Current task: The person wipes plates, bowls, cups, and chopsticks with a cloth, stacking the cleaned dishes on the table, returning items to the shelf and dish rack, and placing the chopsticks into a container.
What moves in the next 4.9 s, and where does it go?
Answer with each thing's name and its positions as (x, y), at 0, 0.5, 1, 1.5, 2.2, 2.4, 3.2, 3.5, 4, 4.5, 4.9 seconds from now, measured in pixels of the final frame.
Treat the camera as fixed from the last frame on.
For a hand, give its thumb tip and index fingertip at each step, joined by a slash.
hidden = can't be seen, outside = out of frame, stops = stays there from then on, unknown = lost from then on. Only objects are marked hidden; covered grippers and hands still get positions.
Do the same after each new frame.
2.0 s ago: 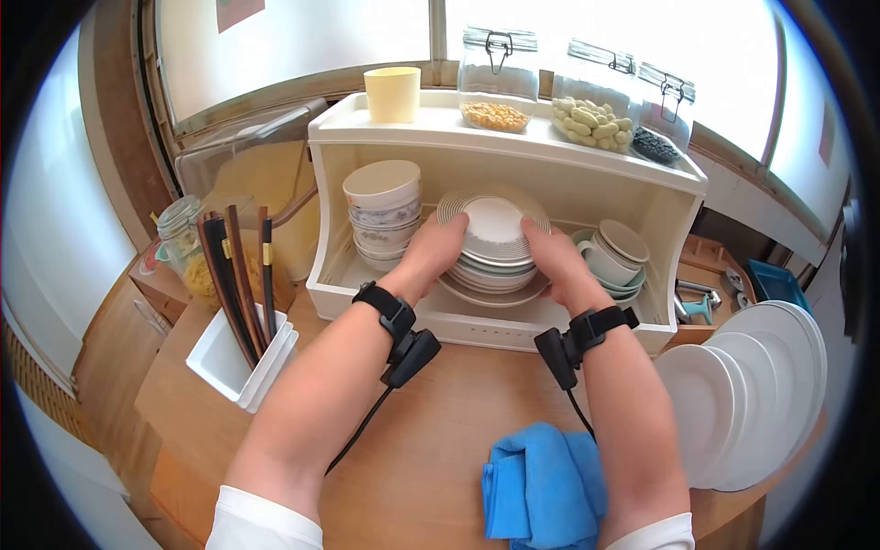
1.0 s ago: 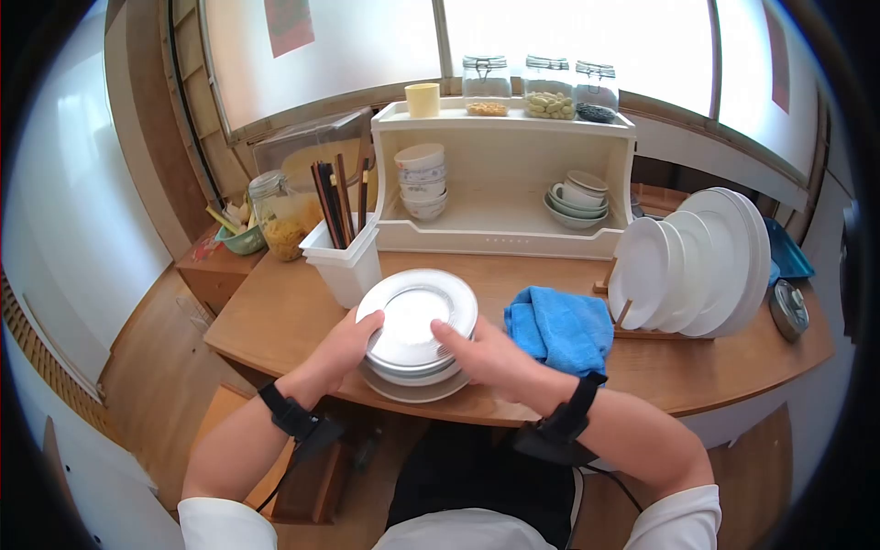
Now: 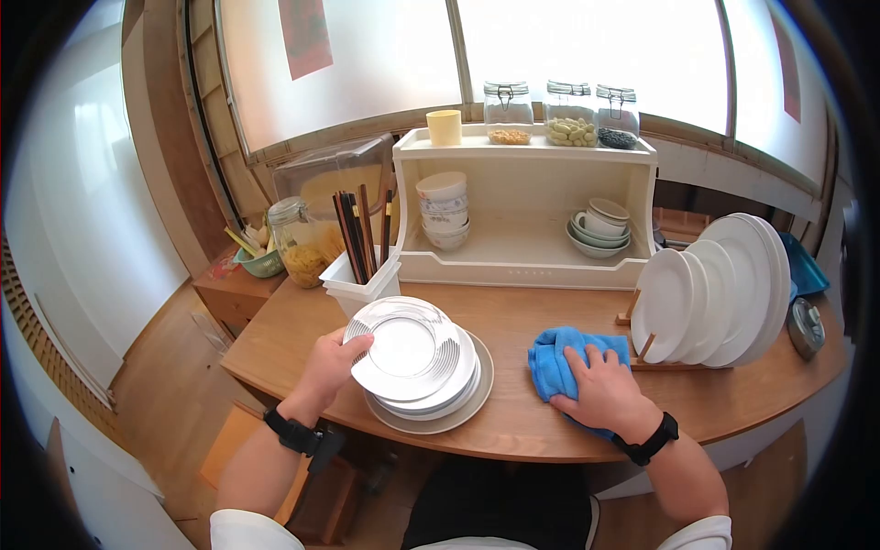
small plate with striped rim: (401, 346) (455, 340) (546, 362) (570, 370) (543, 379) (557, 366) (543, 371) (537, 383) (550, 371) (555, 350) (553, 346)
blue cloth: (575, 366) (539, 291) (636, 335) (649, 343) (604, 330) (635, 357) (594, 365) (563, 347) (626, 338) (636, 370) (647, 387)
left hand: (370, 336)/(379, 335) (397, 337)/(412, 319) (513, 387)/(520, 354) (522, 420)/(535, 364) (499, 396)/(509, 344) (509, 405)/(508, 353) (505, 393)/(502, 350) (511, 397)/(512, 349) (522, 361)/(531, 340) (525, 337)/(524, 325) (524, 343)/(505, 315)
right hand: (560, 402)/(574, 353) (552, 341)/(548, 300) (612, 373)/(615, 350) (621, 388)/(608, 363) (603, 374)/(611, 346) (601, 388)/(614, 368) (592, 416)/(620, 366) (581, 408)/(579, 366) (633, 378)/(642, 348) (645, 405)/(655, 380) (651, 421)/(661, 400)

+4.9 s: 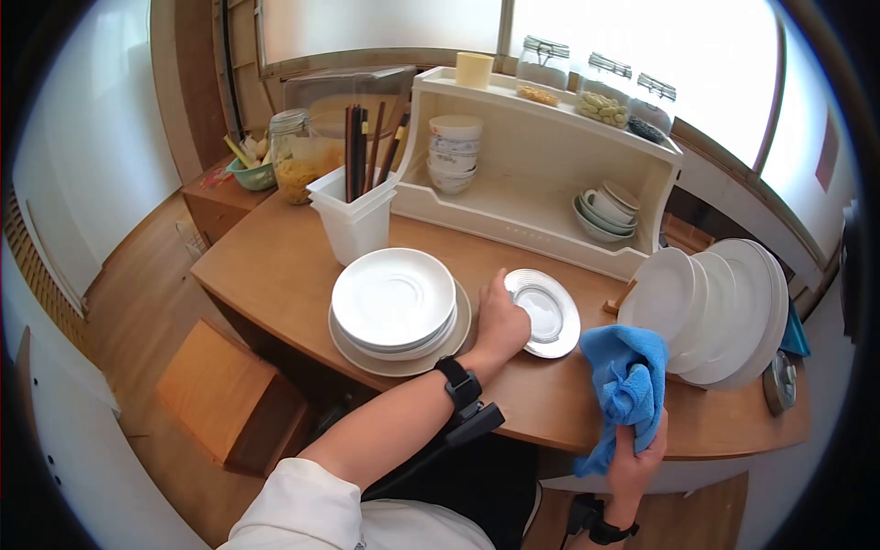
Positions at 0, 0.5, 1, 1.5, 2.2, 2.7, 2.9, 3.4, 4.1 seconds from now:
small plate with striped rim: (539, 313) (549, 318) (562, 331) (581, 350) stops
white saucer: (393, 296) (393, 296) (397, 298) (387, 291) (521, 287) (497, 297) (486, 302) (496, 300) (494, 339)
blue cloth: (626, 382) (616, 383) (565, 342) (482, 329) (578, 316) (541, 291) (561, 278) (527, 345) (589, 302)
left hand: (509, 304)/(495, 270) (526, 316)/(519, 289) (362, 258)/(351, 240) (358, 258)/(353, 257) (491, 338)/(495, 288) (463, 320)/(481, 288) (467, 322)/(477, 272) (455, 337)/(456, 284) (443, 334)/(446, 290)
right hand: (624, 419)/(638, 400) (618, 423)/(633, 404) (563, 400)/(576, 365) (474, 362)/(499, 316) (512, 394)/(545, 352) (511, 381)/(526, 336) (527, 356)/(557, 297) (486, 406)/(513, 346) (562, 334)/(600, 291)

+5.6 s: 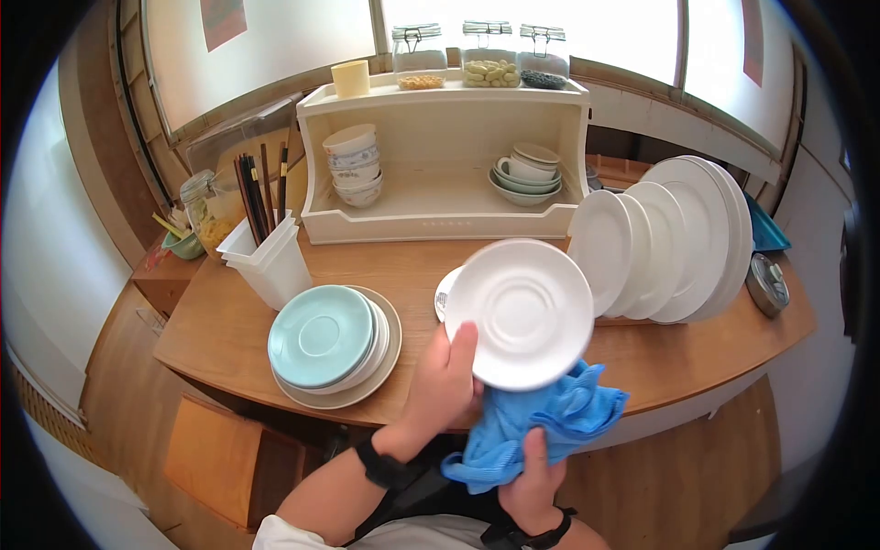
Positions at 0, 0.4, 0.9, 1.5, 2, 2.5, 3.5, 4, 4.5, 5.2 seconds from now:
white saucer: (518, 313) (491, 293) stops
light blue saucer: (320, 335) (320, 335) (320, 335) (320, 335) (320, 335) (324, 334) (438, 434) (477, 434) (467, 413) (424, 409)
blue cloth: (539, 419) (577, 397) (568, 400) (561, 404) (561, 402) (559, 403) (518, 378) (502, 364) (514, 370) (524, 348)
left hand: (477, 328)/(488, 336) (470, 302)/(477, 306) (466, 295)/(473, 305) (458, 307)/(460, 308) (316, 352)/(308, 329) (289, 330)/(282, 321) (381, 434)/(374, 401) (417, 474)/(411, 428) (415, 466)/(414, 403) (399, 430)/(429, 358)
right hand: (531, 434)/(543, 404) (579, 427)/(585, 400) (565, 434)/(575, 405) (549, 443)/(570, 412) (553, 444)/(566, 413) (551, 443)/(566, 415) (502, 435)/(511, 387) (468, 441)/(504, 399) (496, 425)/(524, 388) (512, 401)/(538, 355)

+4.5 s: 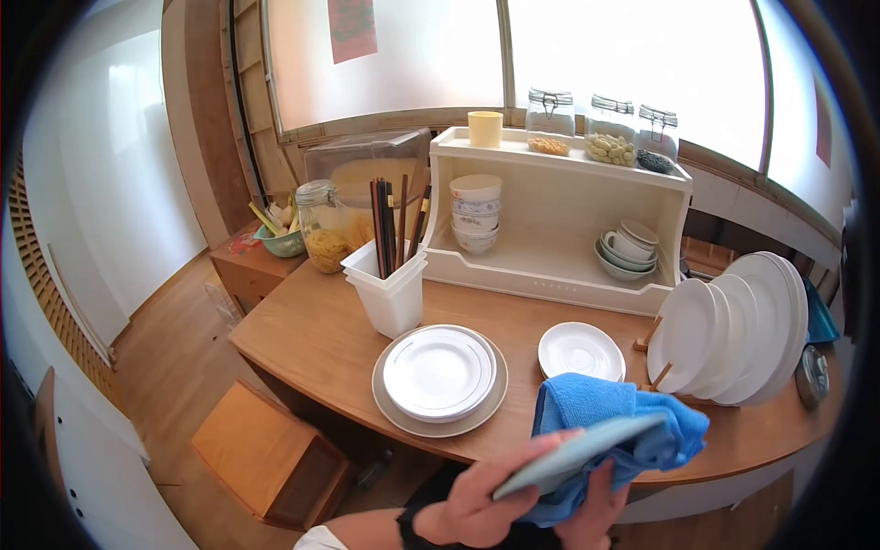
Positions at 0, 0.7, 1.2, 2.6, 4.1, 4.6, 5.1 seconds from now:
light blue saucer: (580, 455) (539, 450) (553, 435) (512, 370) (578, 350) (580, 358) (585, 356)
blue cloth: (612, 426) (624, 409) (655, 406) (555, 438) (684, 444) stops
left hand: (524, 496)/(546, 442) (523, 463)/(556, 407) (517, 449)/(541, 399) (455, 427)/(493, 396) (571, 308)/(565, 305) (572, 329)/(564, 325) (556, 327)/(544, 312)
right hand: (586, 471)/(616, 443) (604, 452)/(634, 416) (598, 448)/(622, 412) (514, 462)/(535, 400) (656, 457)/(664, 440) stops

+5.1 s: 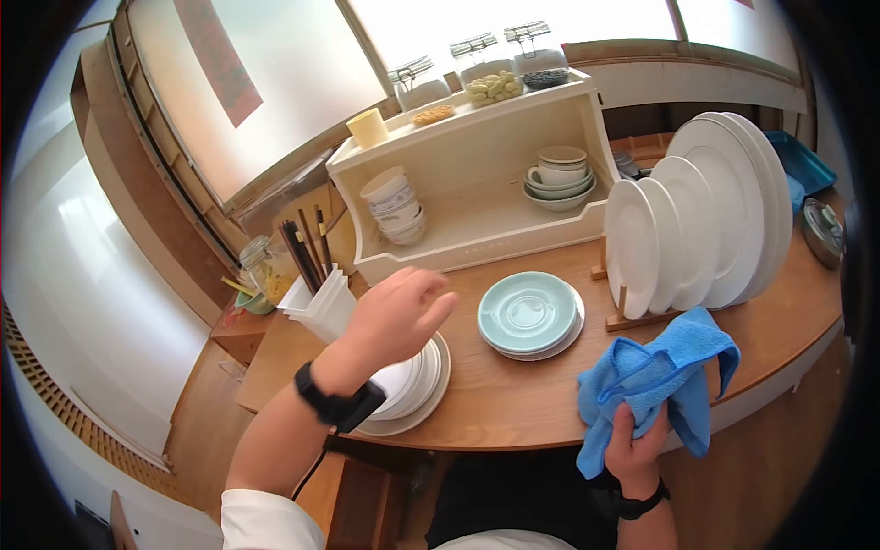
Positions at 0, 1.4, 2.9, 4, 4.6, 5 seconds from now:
white plate with thin rim lines: (393, 381) (354, 369) (398, 432) (448, 475) (462, 476) (483, 466)
blue cloth: (657, 382) (591, 403) (436, 416) (557, 431) (544, 429) (568, 431)
left hand: (448, 299)/(438, 287) (299, 366)/(301, 359) (327, 446)/(344, 413) (400, 495)/(401, 462) (413, 495)/(417, 471) (421, 490)/(425, 451)
right hand: (621, 408)/(631, 383) (561, 441)/(579, 396) (432, 440)/(449, 373) (504, 427)/(537, 372) (520, 495)/(531, 418) (521, 496)/(509, 442)

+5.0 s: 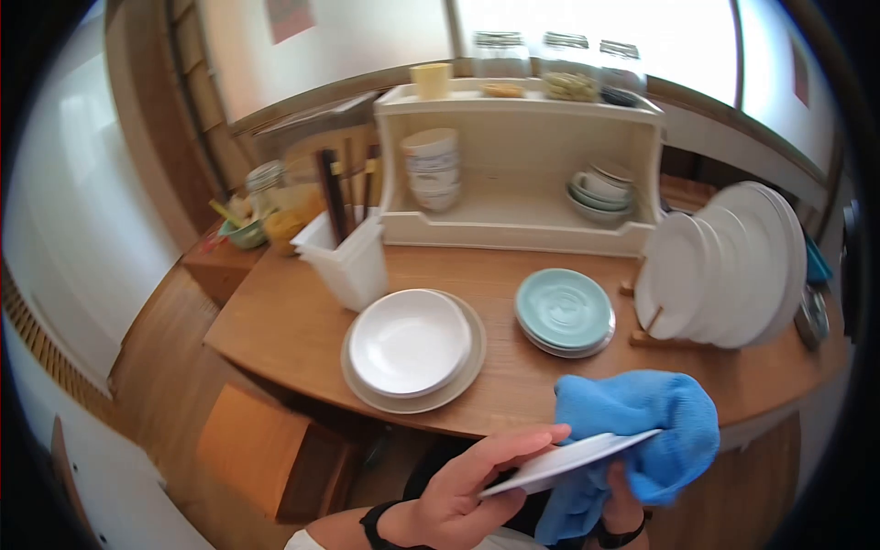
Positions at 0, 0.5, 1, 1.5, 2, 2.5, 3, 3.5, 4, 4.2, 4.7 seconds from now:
white plate with thin rim lines: (571, 461) (532, 384) (571, 278) (566, 298) (566, 306) stops
shallow white bowl: (410, 341) (410, 341) (410, 341) (410, 341) (410, 341) (410, 341) (397, 340) (396, 331) (386, 340) (400, 357) (450, 397)
blue cloth: (635, 429) (597, 452) (691, 408) (686, 418) (676, 425) (675, 427) (670, 409) (662, 402) (557, 458) (550, 447) (563, 446)
left hand: (508, 490)/(533, 445) (460, 369)/(462, 326) (556, 241)/(543, 228) (556, 267)/(544, 253) (556, 279)/(548, 267) (530, 279)/(510, 256) (378, 331)/(369, 319) (359, 308)/(363, 307) (357, 330)/(378, 322) (378, 349)/(401, 333) (441, 406)/(444, 366)
right hand: (589, 491)/(566, 438) (553, 475)/(546, 459) (670, 415)/(683, 403) (655, 429)/(655, 422) (641, 435)/(641, 423) (640, 438)/(638, 432) (636, 431)/(644, 419) (633, 425)/(650, 406) (541, 517)/(557, 493) (533, 508)/(553, 475) (533, 501)/(559, 457)

